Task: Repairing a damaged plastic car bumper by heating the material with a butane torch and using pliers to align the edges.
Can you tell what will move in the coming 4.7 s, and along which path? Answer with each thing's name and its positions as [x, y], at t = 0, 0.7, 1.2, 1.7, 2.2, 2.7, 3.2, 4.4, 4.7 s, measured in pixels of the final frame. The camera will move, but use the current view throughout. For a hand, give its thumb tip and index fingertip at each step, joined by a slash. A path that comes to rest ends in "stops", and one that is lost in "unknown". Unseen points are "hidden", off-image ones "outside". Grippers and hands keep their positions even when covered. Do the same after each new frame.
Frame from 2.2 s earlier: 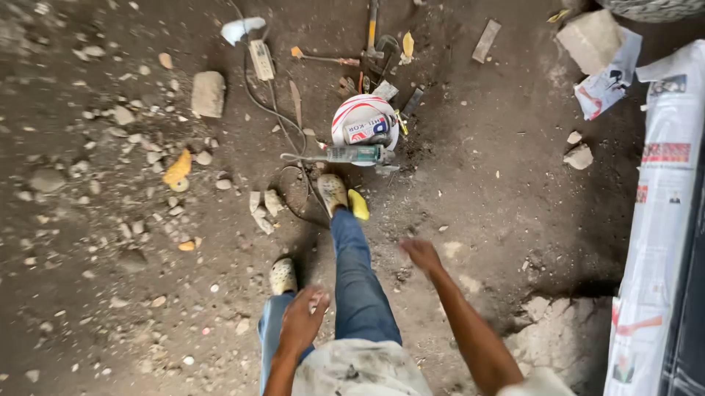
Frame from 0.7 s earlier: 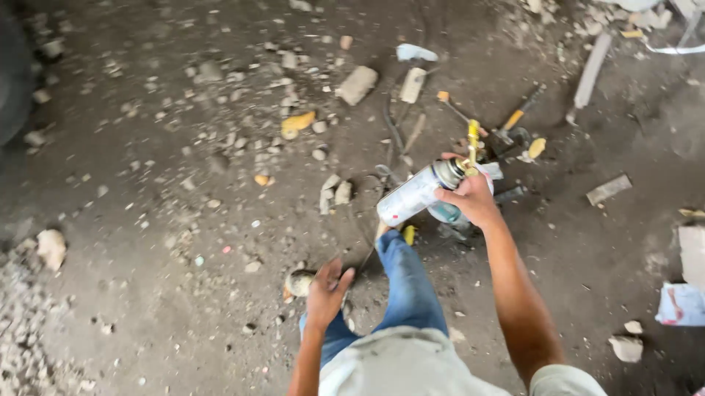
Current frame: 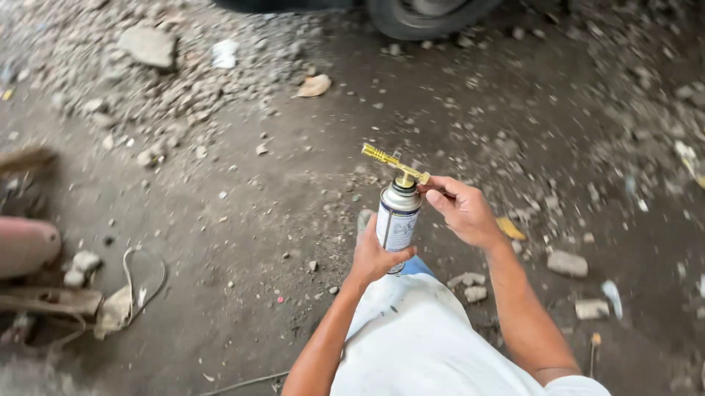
butane canister with brass torch head: [398, 217] [122, 102] outside outside outside outside outside outside outside
left hand: [415, 251]/[393, 222] [115, 104]/[98, 103] outside outside outside outside outside outside outside
right hand: [431, 194]/[423, 182] [48, 47]/[58, 54] outside outside outside outside outside outside outside

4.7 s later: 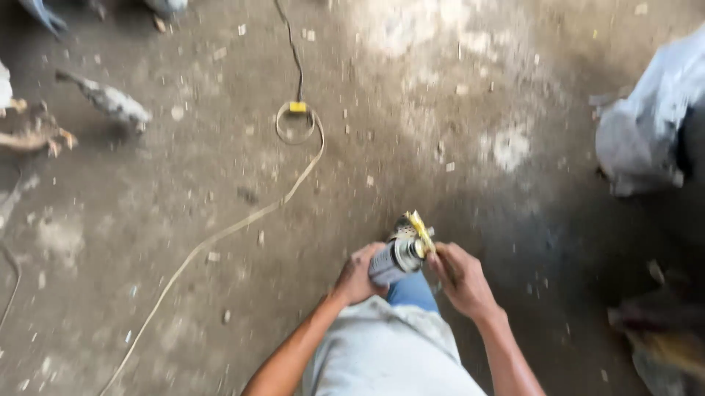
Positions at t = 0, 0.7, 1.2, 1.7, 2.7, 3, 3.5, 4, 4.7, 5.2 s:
butane canister with brass torch head: [398, 257] outside outside outside outside outside outside outside outside outside
left hand: [387, 281]/[387, 247] [467, 17]/outside outside outside outside outside outside outside outside outside
right hand: [430, 256]/[431, 246] outside outside outside outside outside outside outside outside outside

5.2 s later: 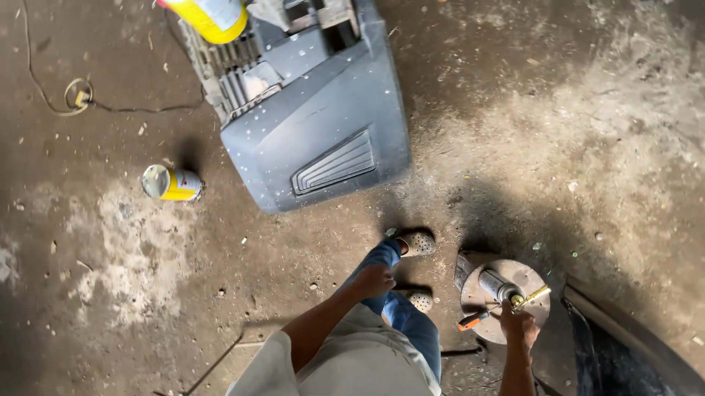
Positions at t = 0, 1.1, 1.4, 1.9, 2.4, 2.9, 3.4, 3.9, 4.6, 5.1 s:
left hand: [393, 282]/[384, 283] [308, 236]/[307, 236] [264, 212]/[264, 213] [252, 116]/[256, 121] [268, 90]/[264, 93] [254, 76]/[254, 77] [303, 208]/[310, 209] [378, 305]/[383, 312] [501, 290]/[505, 300] [622, 225]/[618, 230]
right hand: [505, 299]/[515, 318] [351, 334]/[352, 335] [325, 290]/[329, 290] [303, 380]/[309, 382] [284, 384]/[289, 386] [272, 352]/[275, 356] [294, 314]/[304, 315] [372, 351]/[390, 349] [525, 324]/[538, 330] [681, 248]/[692, 249]

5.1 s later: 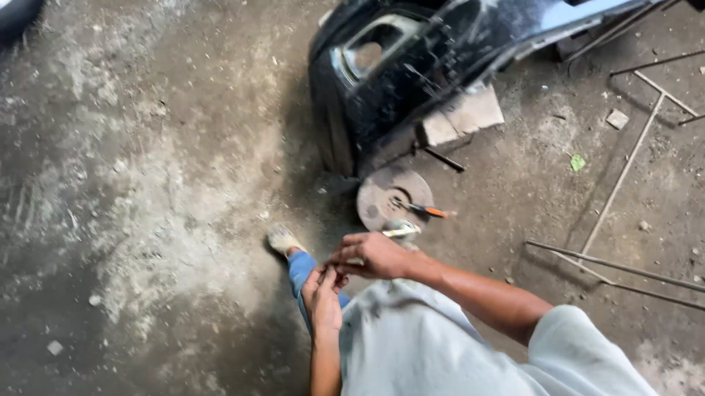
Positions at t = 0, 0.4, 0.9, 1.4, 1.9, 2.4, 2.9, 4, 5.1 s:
left hand: [332, 268]/[334, 262] [212, 222]/[219, 222] [200, 55]/[207, 61] outside outside outside outside outside outside
right hand: [340, 272]/[332, 262] [192, 215]/[190, 203] [188, 35]/[197, 34] outside outside outside outside outside outside

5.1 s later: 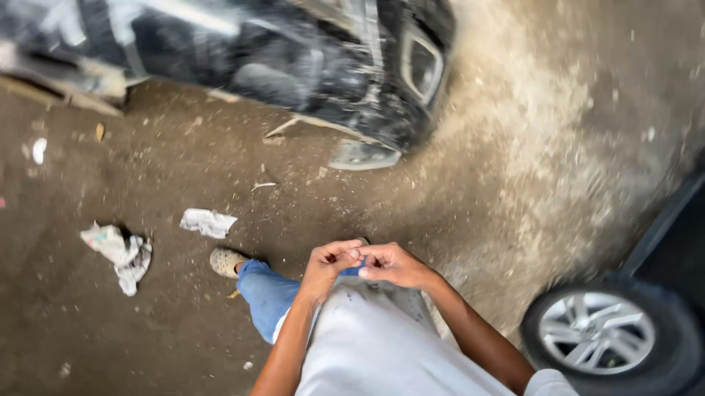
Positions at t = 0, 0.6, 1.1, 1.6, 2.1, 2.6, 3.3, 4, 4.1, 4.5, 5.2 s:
left hand: [356, 256]/[360, 244] [538, 211]/[536, 207] [630, 96]/[635, 91] outside outside outside outside outside outside outside outside
right hand: [363, 275]/[352, 261] [535, 223]/[527, 210] [624, 97]/[619, 100] outside outside outside outside outside outside outside outside

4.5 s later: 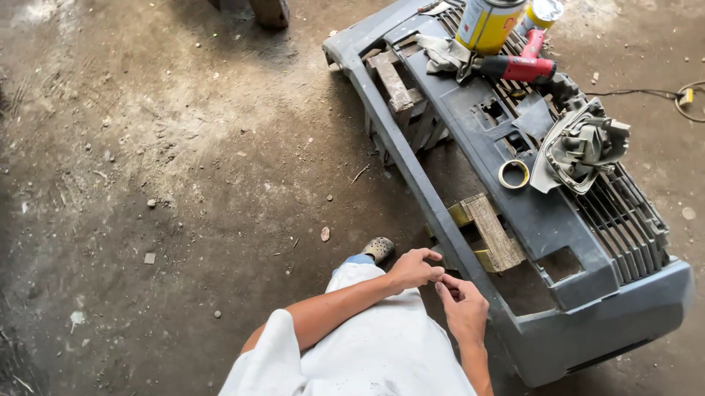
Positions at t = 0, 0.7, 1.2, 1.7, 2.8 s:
left hand: [441, 271]/[439, 260] [397, 240]/[401, 231] [277, 133]/[282, 130] [239, 53]/[242, 55] outside
right hand: [440, 283]/[446, 275] [399, 242]/[402, 237] [180, 75]/[208, 92] outside outside

